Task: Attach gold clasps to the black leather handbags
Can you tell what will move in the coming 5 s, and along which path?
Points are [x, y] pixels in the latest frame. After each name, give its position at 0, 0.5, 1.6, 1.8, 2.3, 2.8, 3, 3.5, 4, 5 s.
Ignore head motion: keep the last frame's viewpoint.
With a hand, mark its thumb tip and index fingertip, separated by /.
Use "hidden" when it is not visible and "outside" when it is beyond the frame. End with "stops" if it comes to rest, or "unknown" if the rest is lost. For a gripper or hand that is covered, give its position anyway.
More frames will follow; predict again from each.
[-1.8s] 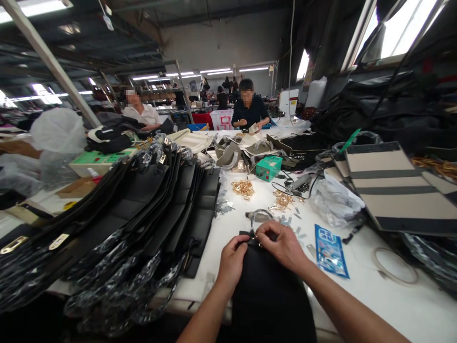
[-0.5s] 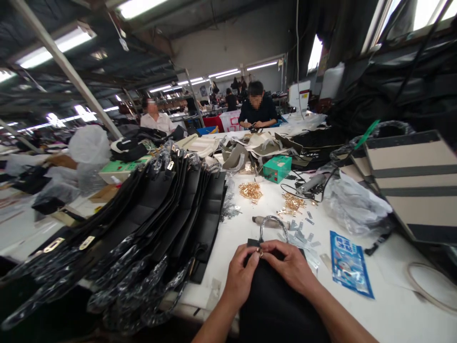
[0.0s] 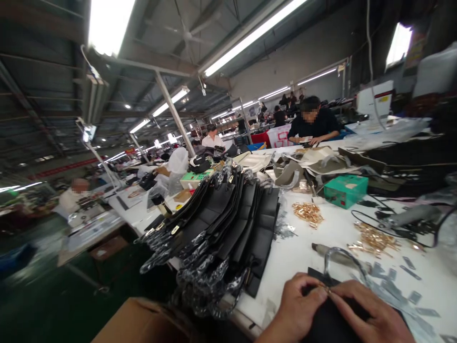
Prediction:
black leather handbag with gold clasp: [334, 322] [336, 324] [344, 336] [342, 333] [342, 332] [342, 330] [343, 332] [343, 332] [338, 328] outside
left hand: [327, 293]/[326, 290] [332, 298]/[328, 288] [331, 296]/[331, 290] [332, 297]/[331, 292] [331, 294]/[331, 291] [334, 304]/[333, 295] [333, 306]/[334, 296] [332, 301]/[333, 295] [330, 295]/[331, 290] [321, 280]/[328, 282]
right hand: [333, 303]/[332, 297] [331, 300]/[334, 301] [334, 298]/[336, 306] [333, 299]/[334, 306] [336, 296]/[331, 296] [332, 294]/[331, 300] [332, 296]/[332, 304] [332, 291]/[330, 299] [329, 295]/[325, 292] [336, 295]/[329, 288]

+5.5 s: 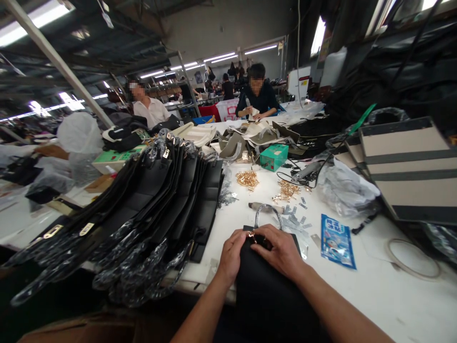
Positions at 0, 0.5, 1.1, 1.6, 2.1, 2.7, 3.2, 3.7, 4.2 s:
black leather handbag with gold clasp: [270, 284] [271, 281] [265, 271] [274, 286] [269, 280] [265, 268] [265, 266] [263, 268] [261, 265]
left hand: [245, 233]/[254, 236] [253, 243]/[247, 226] [259, 252]/[247, 225] [251, 234]/[260, 235] [250, 236]/[259, 237] [244, 233]/[257, 232] [245, 232]/[260, 233] stops
right hand: [254, 246]/[253, 234] [265, 226]/[264, 224] [262, 231]/[264, 230] [286, 255]/[285, 254] [279, 248]/[275, 247] [279, 246]/[277, 243] [273, 242]/[268, 241] [269, 243]/[269, 246] [277, 242]/[274, 242]

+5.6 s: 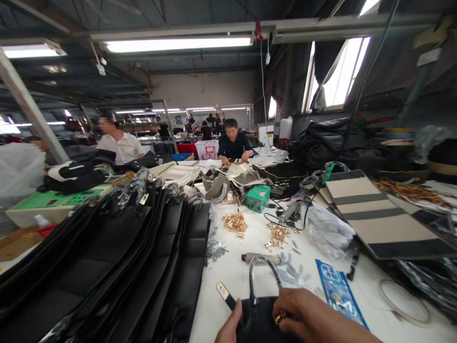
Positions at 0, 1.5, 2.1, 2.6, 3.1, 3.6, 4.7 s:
black leather handbag with gold clasp: [263, 324] outside outside outside outside outside outside
left hand: [241, 298]/[254, 295] [247, 301]/[268, 305] [247, 301]/[269, 303] [248, 302]/[267, 305] [248, 303]/[269, 307] [248, 302]/[270, 308] [248, 303]/[266, 306]
right hand: [288, 331]/[278, 332] [283, 311]/[280, 310] [282, 309]/[279, 309] [279, 315]/[276, 315] [285, 316]/[276, 313] [282, 322]/[275, 320] [277, 321]/[278, 323]

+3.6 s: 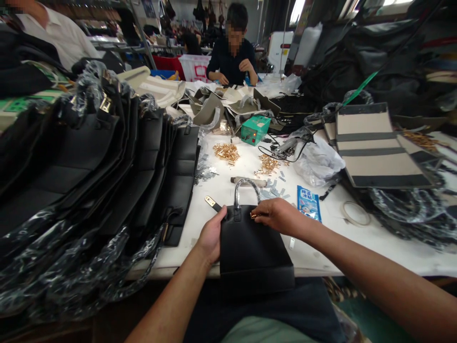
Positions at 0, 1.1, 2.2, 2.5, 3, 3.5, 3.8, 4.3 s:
black leather handbag with gold clasp: [254, 245] [254, 248] [238, 231] [238, 233] [246, 245] [257, 246] stops

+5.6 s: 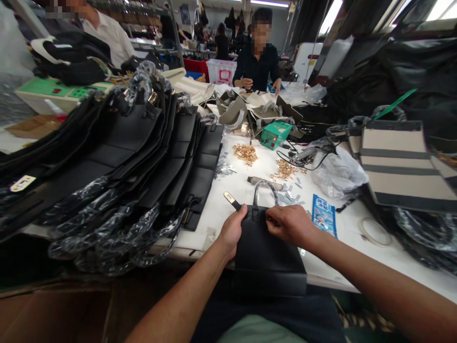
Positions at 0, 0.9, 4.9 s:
black leather handbag with gold clasp: [268, 248] [265, 247] [255, 223]
left hand: [246, 206]/[256, 209] [245, 204]/[255, 208] [251, 213]/[254, 219]

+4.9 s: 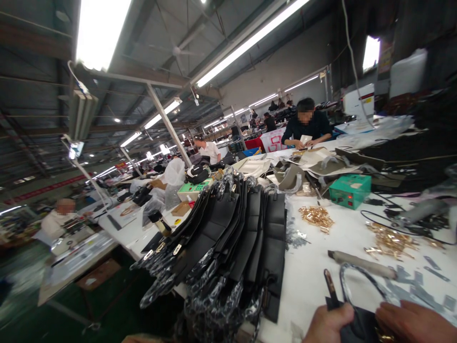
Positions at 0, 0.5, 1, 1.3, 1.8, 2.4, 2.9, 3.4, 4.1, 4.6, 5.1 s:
black leather handbag with gold clasp: [363, 330] [362, 327] [363, 340] outside [369, 339] [376, 341] outside outside outside outside outside
left hand: [348, 308]/[360, 320] [341, 302]/[358, 318] [338, 297]/[370, 323] [345, 297]/[374, 321] [355, 304]/[369, 310] [355, 306]/[367, 314] [352, 303]/[360, 308] [356, 306]/[361, 309] [352, 299]/[360, 303] [349, 302]/[360, 304] [369, 340]/[358, 316]

